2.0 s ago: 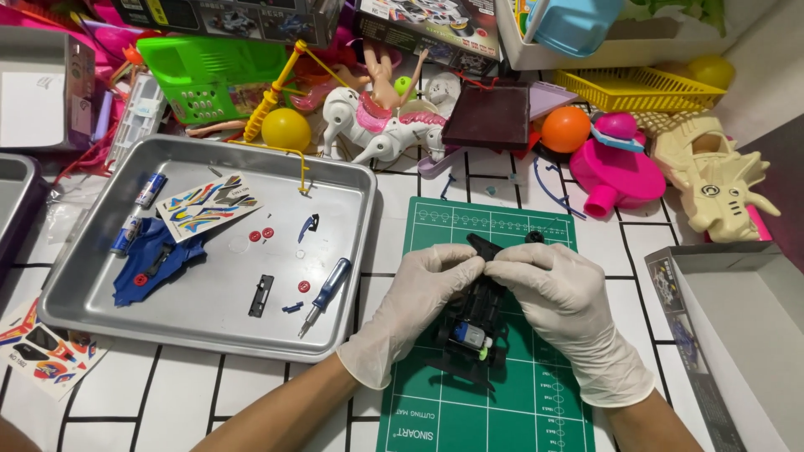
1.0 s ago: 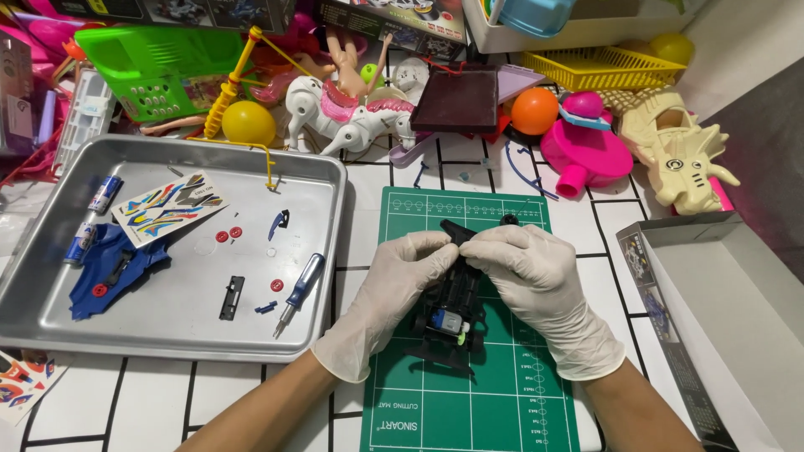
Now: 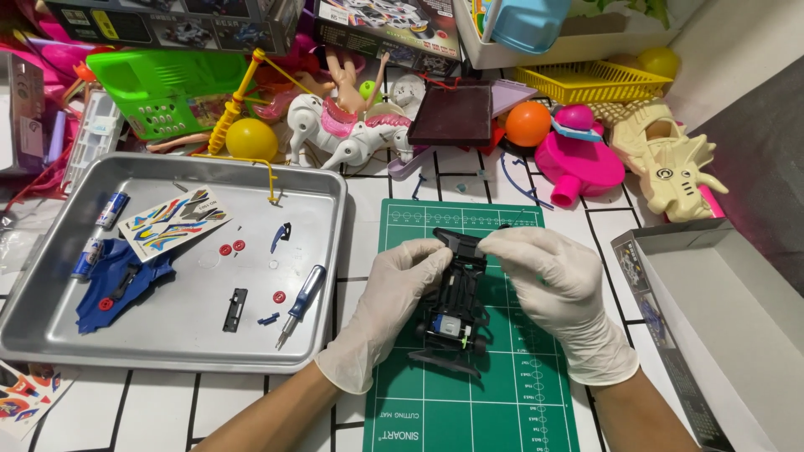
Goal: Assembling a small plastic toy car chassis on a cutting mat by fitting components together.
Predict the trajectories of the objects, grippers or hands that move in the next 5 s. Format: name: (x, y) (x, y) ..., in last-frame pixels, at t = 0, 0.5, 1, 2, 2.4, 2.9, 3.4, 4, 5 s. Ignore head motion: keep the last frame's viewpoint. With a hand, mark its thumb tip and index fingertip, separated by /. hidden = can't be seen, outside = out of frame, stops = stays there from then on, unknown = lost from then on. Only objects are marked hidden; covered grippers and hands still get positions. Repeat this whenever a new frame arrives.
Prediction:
black toy car chassis: (454, 301) (454, 300) (451, 306) (462, 329) (461, 330) (462, 332) (462, 331) (461, 330) (462, 321)
left hand: (454, 254)/(458, 253) (451, 251)/(454, 251) (456, 256)/(456, 256) (464, 274)/(458, 282) (466, 276)/(460, 283) (467, 279)/(461, 286) (468, 278)/(461, 286) (468, 278)/(462, 287) (465, 268)/(456, 277)
right hand: (492, 244)/(476, 244) (479, 254)/(471, 249) (475, 262)/(459, 257) (475, 280)/(461, 278) (477, 285)/(469, 285) (480, 286)/(470, 287) (482, 285)/(471, 284) (480, 285)/(470, 287) (475, 286)/(461, 249)

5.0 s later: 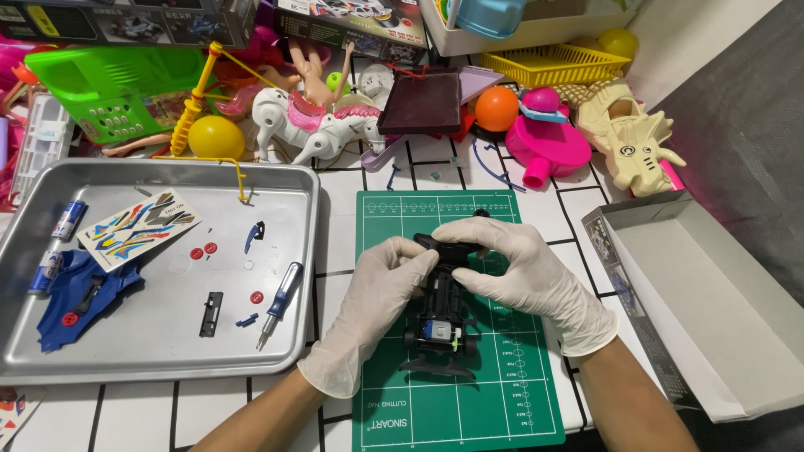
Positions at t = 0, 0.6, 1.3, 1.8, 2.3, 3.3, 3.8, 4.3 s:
black toy car chassis: (441, 306) (440, 301) (442, 300) (446, 292) (441, 287) (417, 275) (437, 247) (432, 255)
flat black plastic cover piece: (211, 314) (211, 314) (211, 314) (211, 314) (211, 314) (211, 314) (211, 314) (302, 282)
left hand: (440, 255)/(433, 264) (435, 253)/(430, 259) (439, 244)/(446, 258) (457, 253)/(467, 258) (418, 222)/(437, 239) (397, 226)/(451, 261) (426, 292)/(438, 300) (429, 205)/(466, 238)
right hand: (451, 271)/(435, 235) (463, 250)/(444, 224) (453, 251)/(444, 226) (458, 242)/(451, 217) (454, 233)/(449, 208) (531, 186)/(527, 168) (247, 301)/(232, 307) (194, 316)/(203, 311)

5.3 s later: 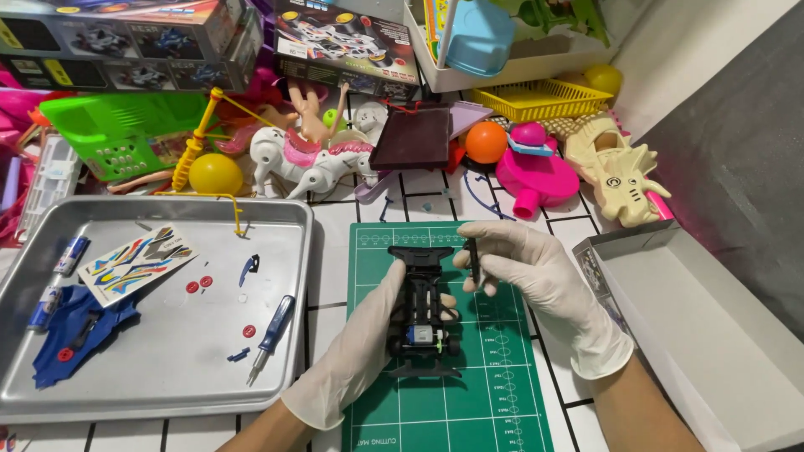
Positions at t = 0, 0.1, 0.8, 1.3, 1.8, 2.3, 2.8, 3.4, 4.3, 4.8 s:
flat black plastic cover piece: (474, 261) (472, 263) (491, 275) (482, 271) (477, 280) (459, 281) (454, 262) (427, 277) stops
left hand: (401, 255)/(455, 297) (401, 255)/(454, 296) (402, 257)/(456, 299) (401, 255)/(456, 300) (402, 254)/(458, 299) (413, 250)/(442, 284) (419, 253)/(443, 280) (419, 253)/(439, 273) (426, 267)/(438, 272) (430, 274)/(449, 279)
right hand: (481, 264)/(459, 233) (480, 270)/(459, 233) (494, 284)/(477, 248) (496, 267)/(486, 263) (481, 268)/(470, 249) (469, 287)/(459, 259) (462, 281)/(456, 252) (438, 279)/(431, 261) (432, 286)/(431, 263) (431, 288)/(430, 268)

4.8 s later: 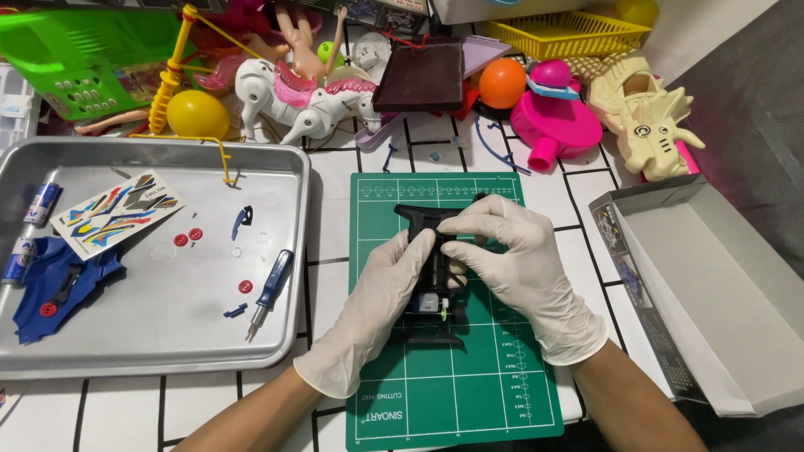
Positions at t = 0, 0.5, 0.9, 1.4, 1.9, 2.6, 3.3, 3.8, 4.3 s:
left hand: (442, 230)/(461, 236) (431, 236)/(451, 246) (433, 238)/(455, 251) (442, 235)/(462, 256) (446, 227)/(466, 255) (438, 226)/(460, 241) (430, 229)/(447, 261) (426, 224)/(451, 250) (417, 221)/(443, 243)

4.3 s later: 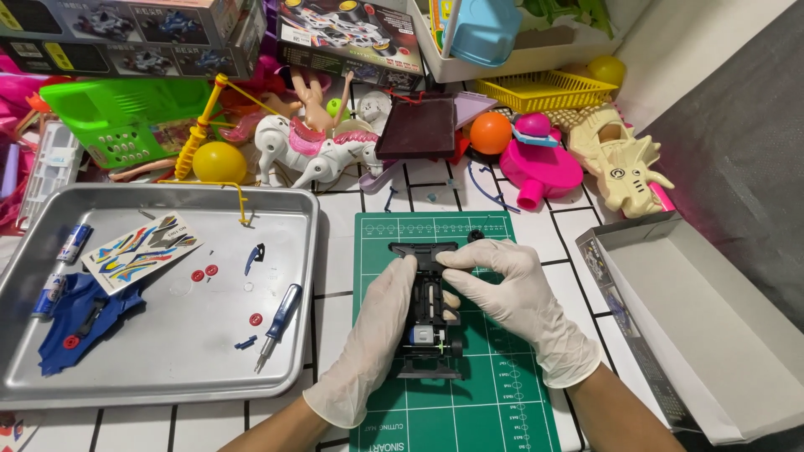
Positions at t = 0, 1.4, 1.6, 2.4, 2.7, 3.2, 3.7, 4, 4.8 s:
left hand: (414, 254)/(438, 274) (432, 270)/(451, 285) (430, 270)/(448, 282) (408, 252)/(446, 278) (420, 259)/(429, 257) (410, 269)/(422, 254) (413, 269)/(418, 255) (408, 270)/(405, 252) (416, 265)/(415, 243)
right hand: (445, 275)/(440, 259) (429, 276)/(436, 253) (430, 275)/(436, 254) (434, 272)/(434, 247) (438, 270)/(439, 243) (438, 291)/(447, 224) (442, 273)/(442, 259) (437, 274)/(439, 263) (428, 276)/(437, 255)

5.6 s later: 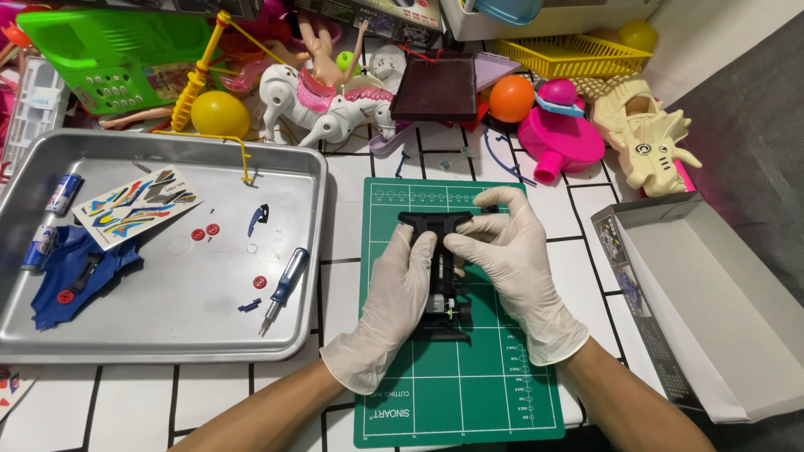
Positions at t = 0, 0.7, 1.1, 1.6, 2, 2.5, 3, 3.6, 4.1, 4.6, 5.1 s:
left hand: (430, 240)/(431, 215) (428, 235)/(439, 228) (428, 237)/(438, 238) (428, 237)/(440, 226) (429, 235)/(438, 227) (433, 233)/(442, 235) (432, 242)/(439, 240) (430, 231)/(438, 225) (428, 234)/(411, 204) (444, 247)/(444, 228) (436, 244)/(432, 224)
right hand: (444, 240)/(477, 202) (447, 240)/(475, 201) (449, 240)/(473, 204) (451, 248)/(467, 197) (450, 241)/(456, 218) (451, 239)/(460, 224) (447, 239)/(463, 221) (464, 233)/(470, 198) (455, 231)/(474, 194) (450, 244)/(462, 194) (448, 242)/(455, 207)

